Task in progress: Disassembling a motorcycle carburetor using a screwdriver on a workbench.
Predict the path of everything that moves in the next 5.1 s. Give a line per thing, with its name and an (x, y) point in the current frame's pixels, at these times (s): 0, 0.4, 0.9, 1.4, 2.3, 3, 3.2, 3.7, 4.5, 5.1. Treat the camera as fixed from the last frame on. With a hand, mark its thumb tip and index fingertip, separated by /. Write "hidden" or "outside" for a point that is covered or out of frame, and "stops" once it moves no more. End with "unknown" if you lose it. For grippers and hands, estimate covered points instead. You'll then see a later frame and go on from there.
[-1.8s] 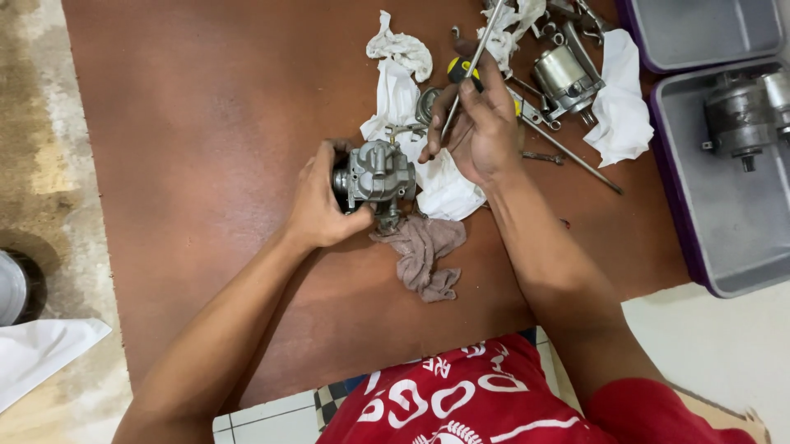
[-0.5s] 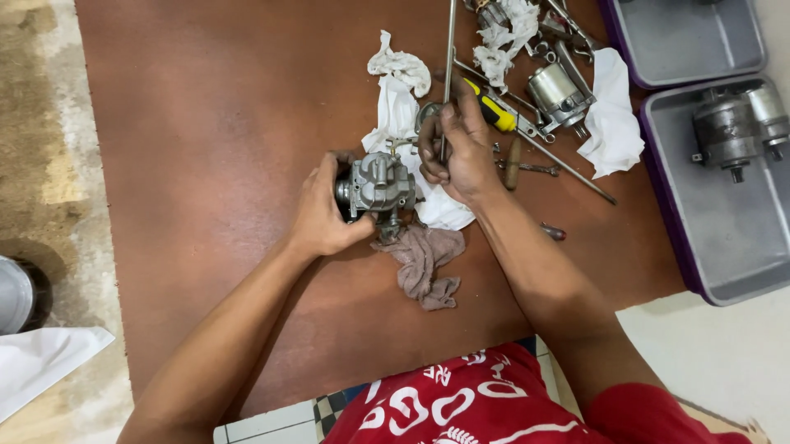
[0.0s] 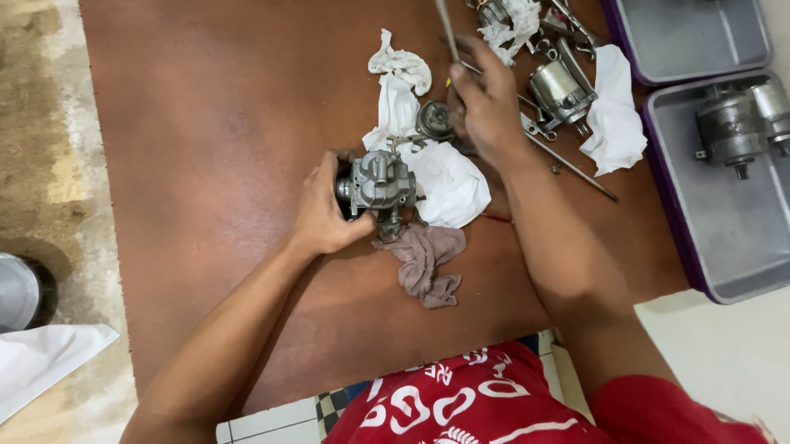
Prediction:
metal carburetor body: (373, 190) (374, 193) (375, 192) (375, 193) (381, 189) (389, 199) (388, 200) (388, 202) (392, 210) (392, 212)
gray metal float bowl cover: (384, 179) (385, 181) (387, 180) (387, 181) (439, 139) (463, 136) (467, 130) (461, 129) stops
long screwdriver with red and black handle: (442, 11) (377, 23) (368, 39) (371, 50) stops
left hand: (372, 215)/(355, 169) (373, 217)/(356, 164) (375, 216)/(358, 163) (376, 216)/(359, 162) (382, 219)/(363, 162) (381, 230)/(373, 169) (379, 231)/(373, 170) (379, 235)/(377, 176) (382, 243)/(385, 181) (383, 245)/(387, 184)
right hand: (448, 72)/(443, 37) (425, 59)/(410, 36) (417, 75)/(419, 65) (404, 159)/(389, 122) (436, 177)/(434, 113) (462, 160)/(467, 105) (464, 154)/(471, 102) stops

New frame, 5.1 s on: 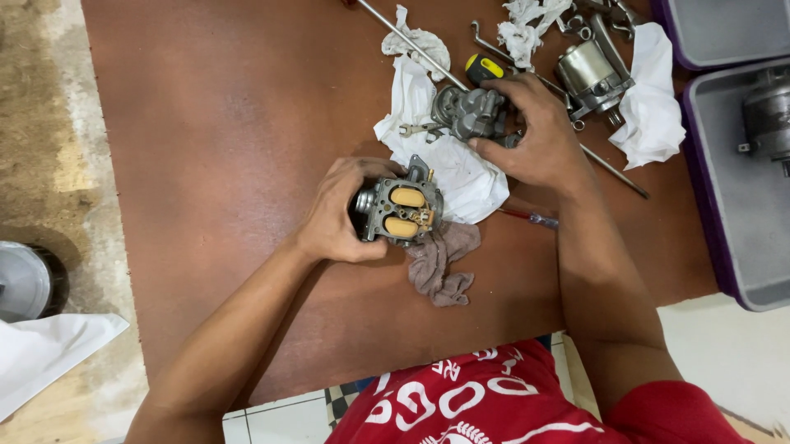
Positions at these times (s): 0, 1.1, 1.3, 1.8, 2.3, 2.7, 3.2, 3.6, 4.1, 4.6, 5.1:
metal carburetor body: (400, 210) (402, 212) (402, 212) (401, 210) (400, 204) (419, 210) (466, 130) (426, 135) (440, 180) (462, 201) (459, 192)
gray metal float bowl cover: (476, 113) (477, 114) (477, 112) (476, 112) (492, 125) stops
left hand: (389, 244)/(395, 180) (391, 246)/(397, 180) (388, 246)/(395, 182) (390, 246)/(396, 177) (393, 233)/(388, 171) (420, 232)/(404, 168) (463, 166)/(448, 92) (427, 172)/(404, 112) (441, 206)/(423, 152) (461, 214)/(442, 176) (455, 208)/(437, 164)
right hand: (476, 146)/(487, 87) (481, 143)/(487, 84) (482, 143)/(488, 83) (484, 145)/(489, 81) (429, 247)/(429, 161) (434, 232)/(442, 166) (569, 168)/(592, 110) (595, 131)/(593, 115) (516, 192)/(543, 141) (487, 222)/(511, 175) (488, 217)/(505, 169)

